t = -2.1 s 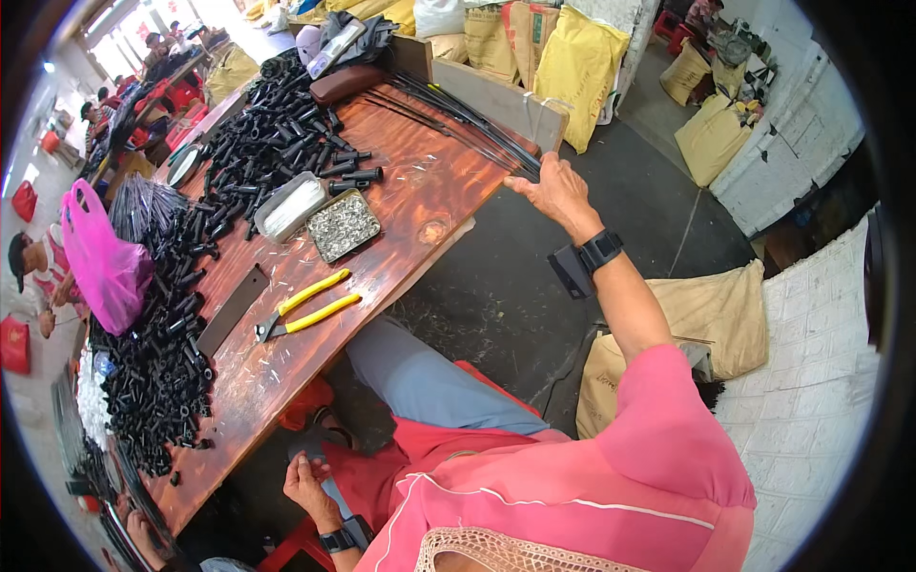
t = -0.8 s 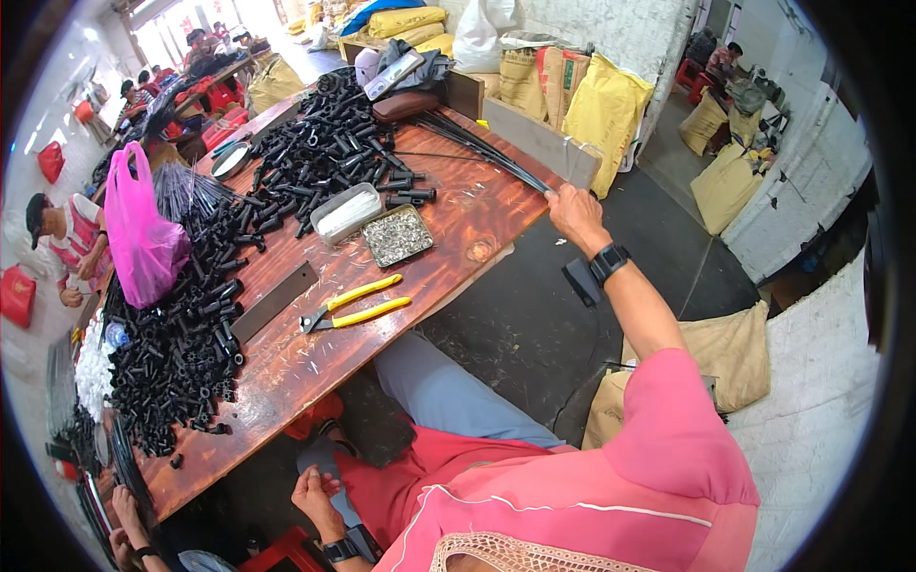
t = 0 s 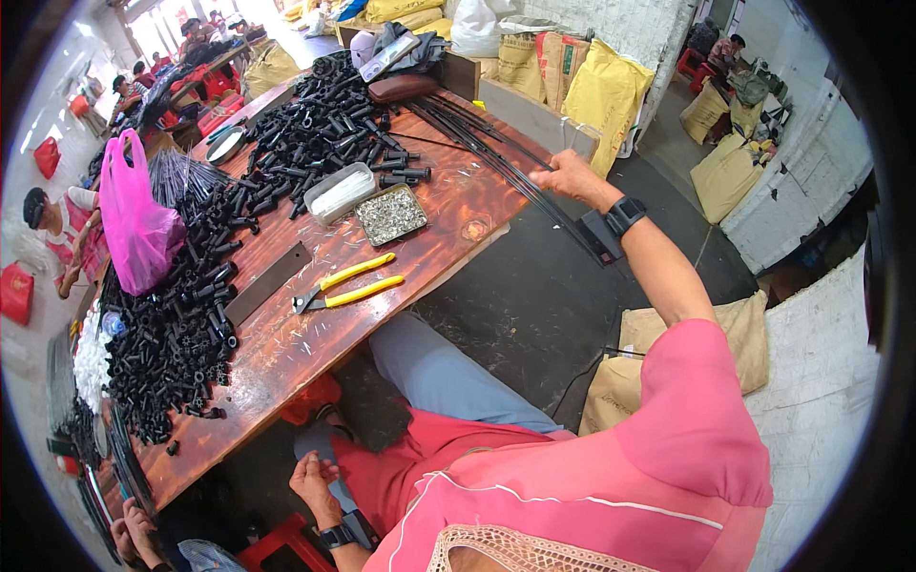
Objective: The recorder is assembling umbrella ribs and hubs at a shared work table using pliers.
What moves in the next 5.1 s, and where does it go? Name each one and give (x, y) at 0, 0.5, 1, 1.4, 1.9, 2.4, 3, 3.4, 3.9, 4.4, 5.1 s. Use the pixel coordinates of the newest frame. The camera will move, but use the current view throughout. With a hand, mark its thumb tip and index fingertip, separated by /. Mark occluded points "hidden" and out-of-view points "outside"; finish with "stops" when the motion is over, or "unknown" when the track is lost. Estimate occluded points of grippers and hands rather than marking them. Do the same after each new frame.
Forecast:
bundle of black umbrella ribs: (487, 130) (489, 134) (527, 108) (545, 76) (508, 18) (473, 60) (233, 268) (197, 431) (195, 472) (191, 462) (215, 434)
left hand: (311, 455)/(316, 452) (307, 457)/(311, 454) (300, 453)/(305, 449) (295, 452)/(300, 447) (293, 443)/(295, 436) (353, 319)/(342, 293) (343, 404)/(344, 408) (339, 461)/(317, 408) (203, 473)/(185, 427) (170, 446)/(148, 394) (206, 423)/(211, 368)
right hand: (535, 177)/(547, 180) (538, 175)/(553, 184) (576, 127)/(587, 124) (594, 121)/(618, 131) (513, 18)/(507, 43) (478, 98)/(482, 124) (380, 318)/(389, 328) (345, 415)/(336, 406) (384, 513)/(369, 490) (328, 503)/(327, 492) (323, 482)/(333, 489)

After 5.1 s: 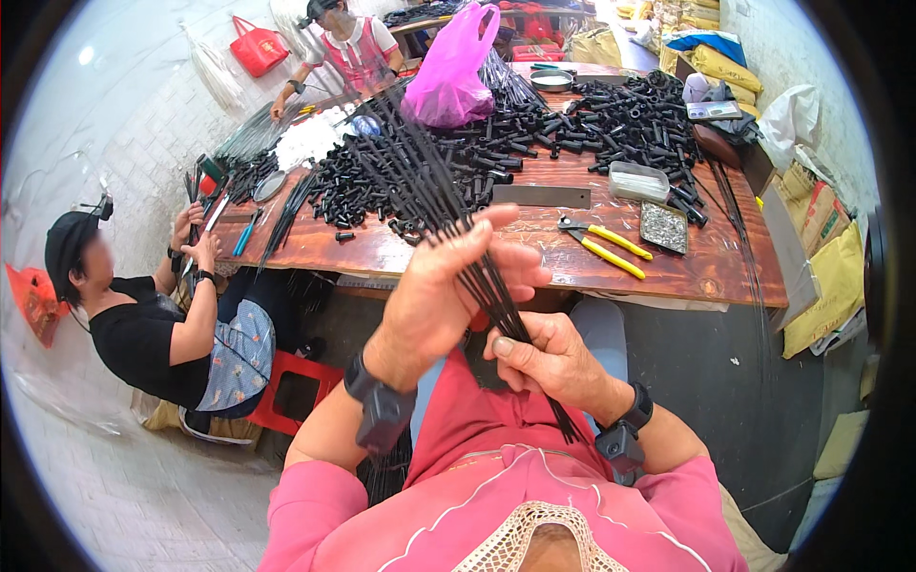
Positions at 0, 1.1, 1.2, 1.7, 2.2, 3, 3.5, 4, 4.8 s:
bundle of black umbrella ribs: (458, 236) (519, 194) (519, 198) (512, 188) (531, 134) (503, 274) (525, 269) (526, 264) (562, 233)
left hand: (470, 220)/(497, 197) (546, 216)/(563, 184) (546, 217)/(563, 184) (545, 210)/(562, 183) (552, 113)/(569, 106) (478, 283)/(488, 268) (522, 202)/(529, 166) (541, 173)/(553, 175) (533, 185)/(540, 189)
right hand: (498, 342)/(490, 357) (544, 305)/(524, 277) (549, 310)/(524, 295) (534, 308)/(513, 301) (537, 230)/(541, 238) (521, 330)/(518, 322) (517, 339)/(513, 333) (513, 341)/(516, 336) (653, 177)/(651, 178)

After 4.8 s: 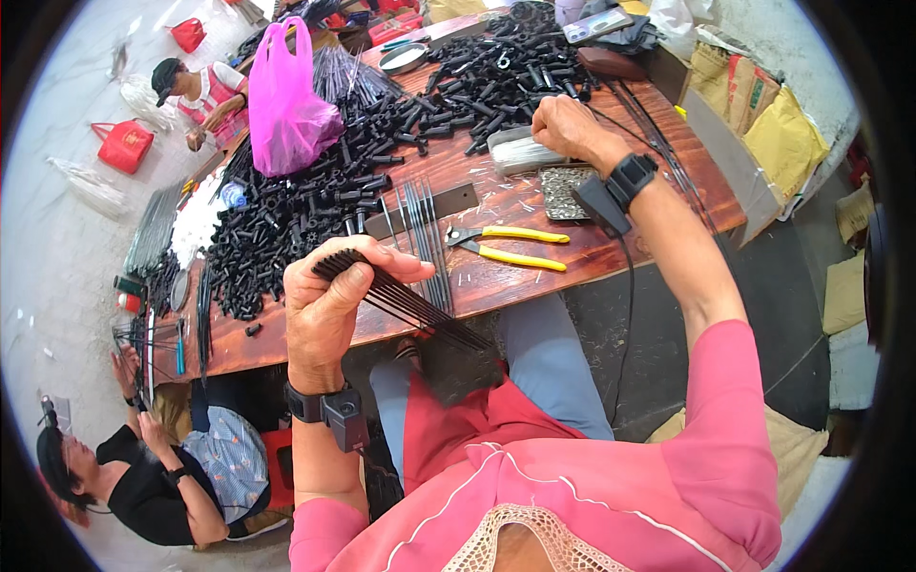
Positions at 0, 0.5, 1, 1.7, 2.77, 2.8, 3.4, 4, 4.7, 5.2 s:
bundle of black umbrella ribs: (426, 303) (410, 290) (400, 298) (401, 321) (404, 325) (403, 326) (401, 316) (412, 316) (414, 311) (421, 307)
left hand: (367, 267)/(385, 255) (356, 257)/(374, 246) (382, 253)/(405, 248) (355, 236)/(381, 225) (382, 242)/(407, 228) (382, 242)/(407, 228) (377, 235)/(402, 219) (398, 238)/(413, 215) (398, 228)/(409, 223) (398, 221)/(409, 222)
right hand: (543, 131)/(541, 132) (531, 132)/(531, 132) (545, 137)/(545, 139) (458, 226)/(391, 205) (453, 219)/(421, 217) (453, 222)/(419, 220) (430, 210)/(391, 214) (429, 204)/(405, 214) (418, 197)/(393, 201) (422, 192)/(400, 195)

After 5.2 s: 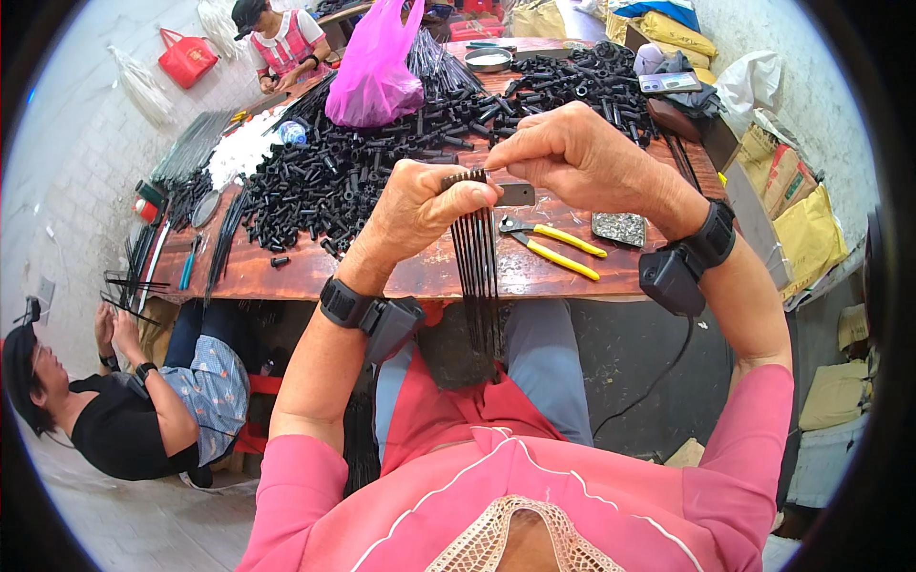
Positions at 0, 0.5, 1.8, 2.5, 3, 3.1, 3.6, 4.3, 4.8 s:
bundle of black umbrella ribs: (478, 272) (477, 273) (452, 295) (453, 300) (457, 297) (457, 298) (459, 306) stops
thin silver wire: (481, 173) (477, 181) (420, 358) (398, 352) (400, 238) (398, 263) (388, 421) (393, 364) (401, 384)
thin silver wire: hidden hidden hidden hidden hidden hidden (527, 162) (535, 168) (488, 176)
left hand: (485, 187)/(487, 195) (482, 202)/(499, 195) (483, 251)/(484, 204) (495, 254)/(484, 206) (488, 257)/(482, 209) unknown
right hand: (520, 168)/(499, 165) (497, 168)/(470, 140) (463, 323)/(458, 309) (586, 149)/(588, 154) (591, 160)/(592, 160) (585, 155)/(589, 153) (555, 162)/(548, 162) (546, 160)/(540, 160) (512, 181)/(495, 172)

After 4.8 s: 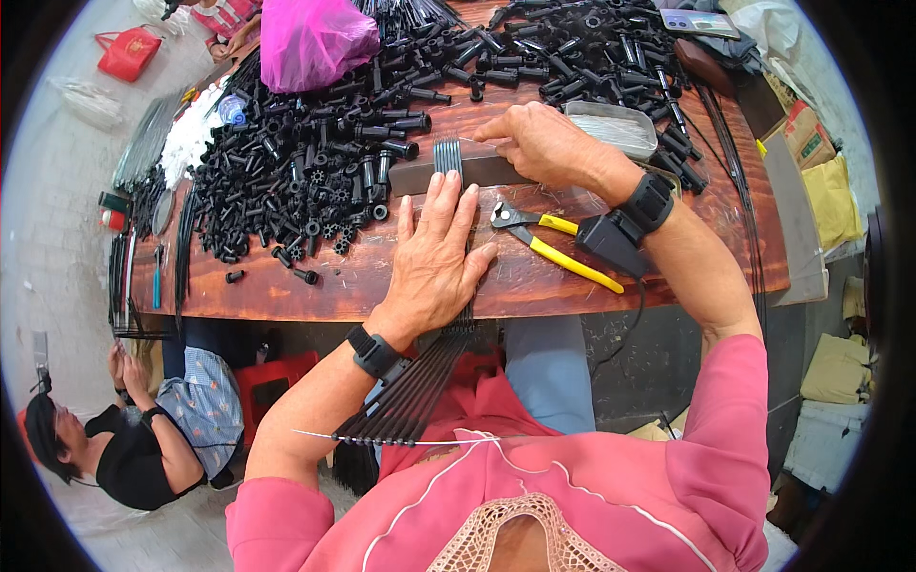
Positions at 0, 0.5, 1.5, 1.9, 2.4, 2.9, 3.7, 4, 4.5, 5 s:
thin silver wire: (386, 427) (398, 450) (399, 442) (399, 439) (409, 437) (419, 435) (416, 408) (411, 390) (401, 410) (390, 429)
thin silver wire: (474, 140) (465, 136) (460, 141) (457, 141) (459, 138) (464, 114) hidden hidden hidden hidden
thin silver wire: hidden hidden hidden hidden hidden hidden hidden hidden (552, 124) (471, 138)
right hand: (507, 147)/(483, 134) (512, 136)/(477, 124) (515, 140)/(464, 131) (507, 141)/(464, 133) (500, 135)/(470, 129) (496, 122)/(473, 108) (622, 107)/(614, 107) (628, 125)/(622, 119) (570, 120)/(566, 114) (502, 136)/(481, 124)

